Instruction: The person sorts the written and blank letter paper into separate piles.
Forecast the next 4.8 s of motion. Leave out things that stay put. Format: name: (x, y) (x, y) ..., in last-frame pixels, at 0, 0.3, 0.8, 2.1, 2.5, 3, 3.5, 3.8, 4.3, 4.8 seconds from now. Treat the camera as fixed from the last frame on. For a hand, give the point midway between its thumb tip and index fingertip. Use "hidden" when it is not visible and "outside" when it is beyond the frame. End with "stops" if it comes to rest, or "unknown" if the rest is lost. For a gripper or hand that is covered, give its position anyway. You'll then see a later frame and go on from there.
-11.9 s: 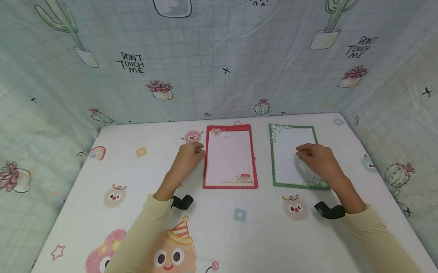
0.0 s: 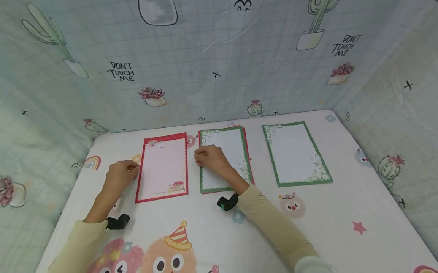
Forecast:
left hand: (138, 169) (158, 167) (188, 167) (202, 164) (203, 163) (198, 159) (201, 165) (200, 163) (201, 163) (205, 161)
right hand: (193, 155) (213, 151) (246, 154) (246, 160) (242, 162) (243, 157) (245, 155) (248, 155) (249, 155) (255, 153)

